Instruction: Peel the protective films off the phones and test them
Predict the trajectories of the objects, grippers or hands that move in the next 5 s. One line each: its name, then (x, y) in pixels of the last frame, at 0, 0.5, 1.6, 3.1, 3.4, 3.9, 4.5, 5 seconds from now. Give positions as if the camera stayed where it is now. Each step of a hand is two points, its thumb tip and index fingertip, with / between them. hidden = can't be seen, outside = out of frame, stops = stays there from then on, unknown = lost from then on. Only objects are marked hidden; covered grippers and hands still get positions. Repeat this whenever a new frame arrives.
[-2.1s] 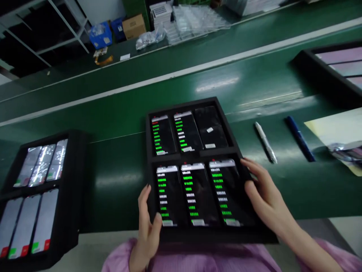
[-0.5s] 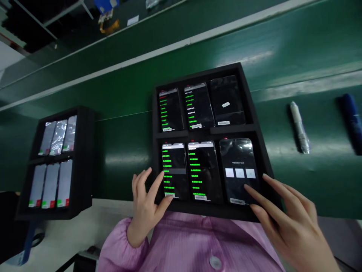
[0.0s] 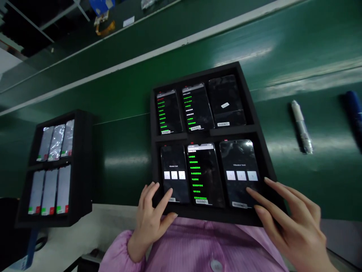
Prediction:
left hand: (170, 208)/(170, 189) (169, 205)/(172, 188) (168, 204)/(172, 188) (156, 124)/(160, 116) (162, 129)/(163, 120) (164, 130)/(167, 122) stops
right hand: (257, 202)/(257, 190) (257, 201)/(256, 188) (209, 198)/(207, 183) (218, 200)/(213, 190) (217, 199)/(213, 191) (218, 198)/(213, 190) (197, 100)/(196, 100) (203, 115)/(197, 117)

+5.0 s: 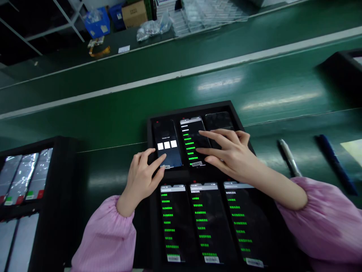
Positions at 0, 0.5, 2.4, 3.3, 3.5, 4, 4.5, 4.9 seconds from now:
left hand: (161, 165)/(165, 155) (160, 162)/(164, 154) (156, 173)/(154, 169) (160, 265)/(163, 248) (167, 268)/(166, 250) outside/(158, 251) outside/(159, 246) outside/(168, 242)

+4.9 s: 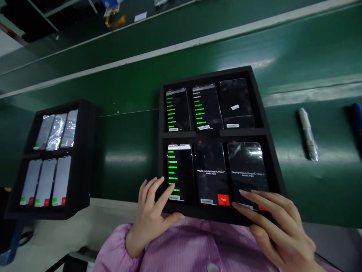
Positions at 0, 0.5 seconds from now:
left hand: (180, 210)/(173, 185) (167, 187)/(159, 153)
right hand: (250, 217)/(240, 201) (244, 139)/(228, 131)

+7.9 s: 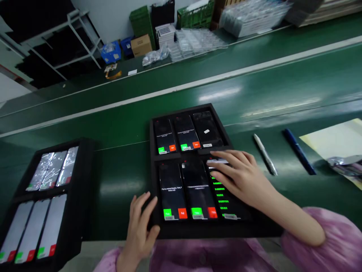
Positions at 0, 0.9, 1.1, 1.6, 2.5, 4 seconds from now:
left hand: (155, 217)/(156, 196) (160, 125)/(161, 125) (157, 131)/(159, 129) (162, 134)/(159, 129) (163, 145)/(162, 141) (163, 185)/(164, 176)
right hand: (210, 173)/(204, 165) (181, 123)/(181, 122) (183, 128)/(183, 126) (180, 128)/(181, 126) (218, 172)/(216, 168) (188, 177)/(186, 166)

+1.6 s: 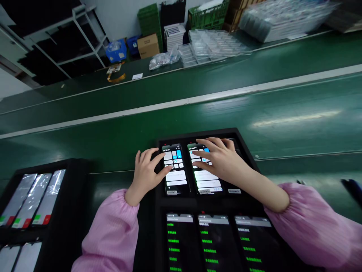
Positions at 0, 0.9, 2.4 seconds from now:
left hand: (170, 165)/(165, 155) (172, 189)/(170, 178) (170, 249)/(171, 232)
right hand: (194, 160)/(195, 155) (260, 258)/(250, 237) (209, 253)/(204, 225)

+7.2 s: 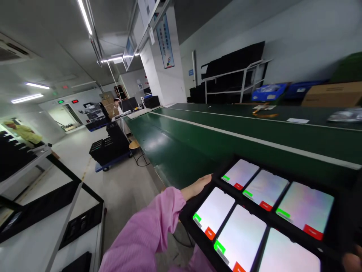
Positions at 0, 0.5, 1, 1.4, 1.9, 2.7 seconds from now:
black foam tray of six white-screen phones: (257, 212) (274, 227) (287, 236) stops
clear protective film: hidden hidden (259, 263) (265, 266) outside outside
left hand: (211, 170)/(212, 169) (224, 181)/(231, 182) (238, 203)/(238, 204) (268, 226)/(261, 227) outside (204, 254)/(220, 262)

